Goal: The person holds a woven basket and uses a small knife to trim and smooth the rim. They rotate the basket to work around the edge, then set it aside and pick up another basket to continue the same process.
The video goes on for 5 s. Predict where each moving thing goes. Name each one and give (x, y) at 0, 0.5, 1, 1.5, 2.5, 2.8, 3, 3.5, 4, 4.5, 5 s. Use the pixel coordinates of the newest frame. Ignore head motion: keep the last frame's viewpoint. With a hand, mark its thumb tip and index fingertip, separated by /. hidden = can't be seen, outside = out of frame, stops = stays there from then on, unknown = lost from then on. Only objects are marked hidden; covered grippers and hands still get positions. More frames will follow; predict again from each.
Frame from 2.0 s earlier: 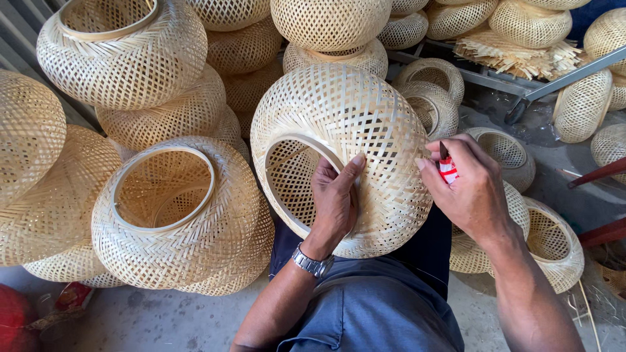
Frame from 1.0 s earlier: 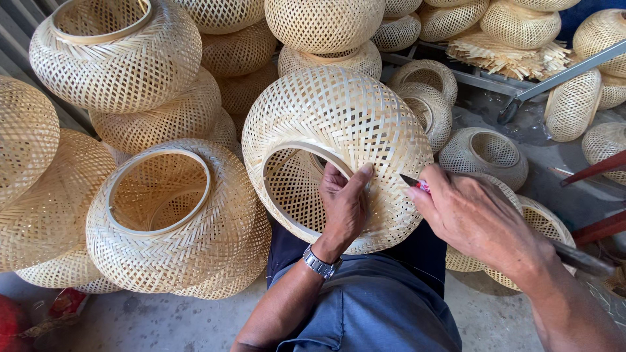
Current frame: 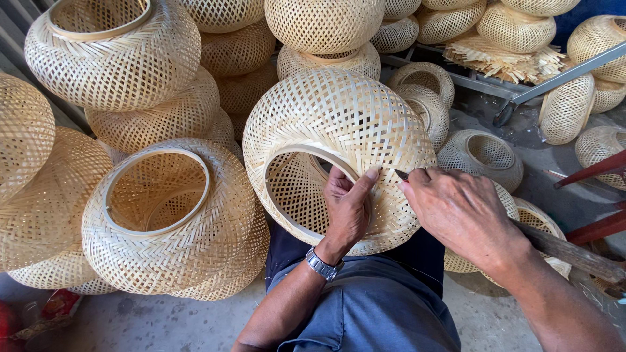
round woven bamboo basket: (339, 160) (342, 162) (344, 163) (351, 164) (322, 137) (312, 133) (318, 137) (346, 155) (356, 162) stops
knife with red-and-white wrapped wooden handle: (484, 215) (484, 226) (458, 157) (457, 168) (429, 180) (434, 178) (433, 203) (453, 168) (463, 191) (464, 188) (463, 198)
right hand: (404, 188)/(427, 192) (403, 185)/(422, 191) (421, 168)/(446, 121) (426, 181)/(440, 133) (415, 184)/(416, 164) (424, 179)/(420, 162) (427, 178)/(423, 161) (418, 170)/(439, 131) (430, 188)/(448, 153) (453, 190)/(451, 178) (403, 183)/(412, 131)

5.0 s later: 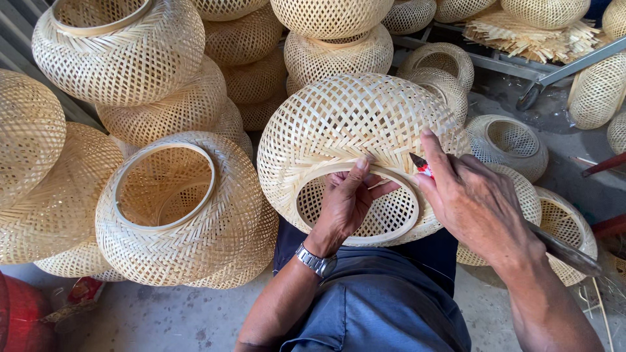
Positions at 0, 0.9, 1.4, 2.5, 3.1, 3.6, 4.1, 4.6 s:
knife with red-and-white wrapped wooden handle: (484, 203) (481, 200) (480, 201) (476, 204) (474, 202) (474, 204) (503, 183) (492, 187)
left hand: (359, 162)/(372, 162) (363, 164)/(373, 166) (361, 164)/(371, 166) (364, 163)/(376, 163) (364, 164)/(374, 166) (365, 166)/(379, 164) (359, 156)/(372, 150) (364, 149)/(370, 147)
right hand: (417, 185)/(428, 130) (409, 178)/(414, 123) (411, 176)/(401, 135) (401, 180)/(400, 128) (406, 183)/(395, 144) (410, 181)/(400, 148) (435, 162)/(403, 139) (411, 174)/(411, 117)

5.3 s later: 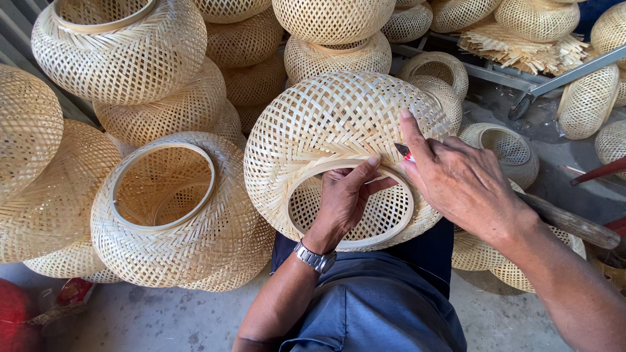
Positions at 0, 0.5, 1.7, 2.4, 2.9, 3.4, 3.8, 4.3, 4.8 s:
round woven bamboo basket: (348, 160) (351, 161) (350, 163) (348, 163) (348, 164) (341, 162) (348, 163) (328, 152) (316, 147)
knife with red-and-white wrapped wooden handle: (489, 186) (496, 181) (499, 177) (498, 178) (500, 178) (482, 163) (512, 158) (484, 173) (471, 170)
left hand: (372, 159)/(378, 153) (378, 163)/(383, 158) (357, 158)/(365, 160) (357, 159)/(366, 156) (358, 157)/(369, 157) (343, 152)/(354, 154) (339, 151)/(345, 156) (342, 146)/(347, 146) (350, 150)/(355, 146)
right hand: (405, 171)/(407, 111) (413, 171)/(407, 106) (441, 152)/(446, 105) (401, 170)/(383, 128) (403, 169)/(379, 136) (401, 143)/(375, 126) (439, 116)/(437, 73) (399, 165)/(387, 117) (388, 162)/(380, 108)

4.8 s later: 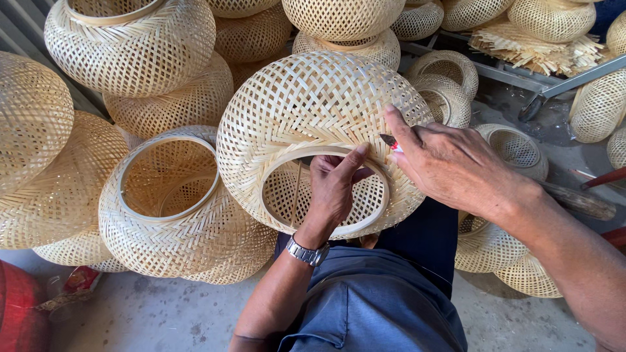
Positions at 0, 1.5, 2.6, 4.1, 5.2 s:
round woven bamboo basket: (327, 145) (341, 149) (337, 156) (344, 159) (344, 158)
knife with red-and-white wrapped wooden handle: (484, 172) (491, 152) (501, 175) (459, 162) (437, 217)
left hand: (361, 148)/(366, 145) (351, 150)/(354, 149) (349, 150)/(355, 151) (359, 158)/(366, 153) (361, 158)/(368, 156)
right hand: (399, 161)/(393, 107) (447, 140)/(453, 86) (426, 149)/(412, 117) (401, 151)/(395, 136) (400, 194)/(395, 143)

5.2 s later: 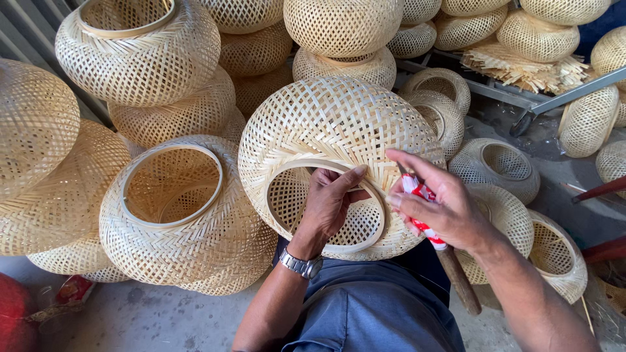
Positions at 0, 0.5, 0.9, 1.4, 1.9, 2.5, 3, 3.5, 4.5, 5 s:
round woven bamboo basket: (342, 167) (343, 168) (346, 169) (341, 160) (359, 165) (351, 156) (338, 147) (349, 158) (340, 151) (339, 160)
knife with red-and-white wrapped wooden handle: (430, 225) (429, 231) (448, 227) (460, 191) (470, 206) (465, 238) (455, 248) (454, 213) (458, 187) (442, 182)
left hand: (358, 168)/(365, 166) (357, 170)/(365, 165) (362, 171)/(369, 167) (369, 184)/(372, 178) (345, 167)/(352, 165) (350, 148)/(355, 147) (344, 144)/(348, 140) (333, 135)/(340, 137) (342, 126)/(347, 128) (348, 130)/(356, 131)
right hand: (395, 202)/(390, 153) (391, 212)/(384, 158) (411, 206)/(404, 150) (411, 173)/(437, 123) (423, 188)/(447, 150) (469, 189)/(475, 174) (471, 203)/(454, 198) (445, 209)/(451, 179) (426, 184)/(449, 153) (415, 178)/(436, 151)

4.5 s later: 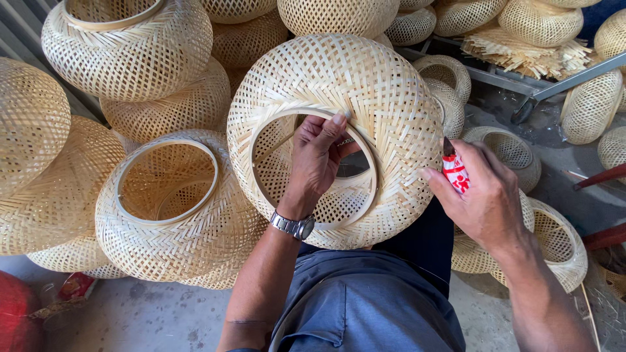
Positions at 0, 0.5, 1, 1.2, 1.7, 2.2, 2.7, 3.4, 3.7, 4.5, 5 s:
round woven bamboo basket: (335, 142) (335, 152) (335, 148) (333, 151) (336, 154) (332, 152) (328, 144) (370, 162) (380, 166) (363, 163) (386, 163)
knife with red-and-white wrapped wooden handle: (457, 176) (440, 172) (462, 190) (487, 195) (493, 197) (476, 219) (481, 185) (489, 180) (497, 191) (469, 168) (494, 222)
left hand: (337, 116)/(343, 118) (343, 121)/(351, 121) (330, 125)/(336, 126) (328, 127)/(334, 128) (331, 128)/(338, 129) (334, 129)/(341, 128) (364, 154)/(366, 154) (375, 172)/(373, 157) (374, 150)/(377, 151) (407, 214)/(405, 199) (389, 144)/(398, 143)
right hand: (424, 174)/(447, 141) (413, 168)/(434, 140) (423, 190)/(430, 136) (423, 194)/(418, 134) (419, 195)/(403, 142) (408, 214)/(385, 190) (443, 167)/(465, 128) (446, 171)/(473, 120) (459, 184)/(485, 139) (432, 178)/(459, 128) (460, 199)/(478, 161)

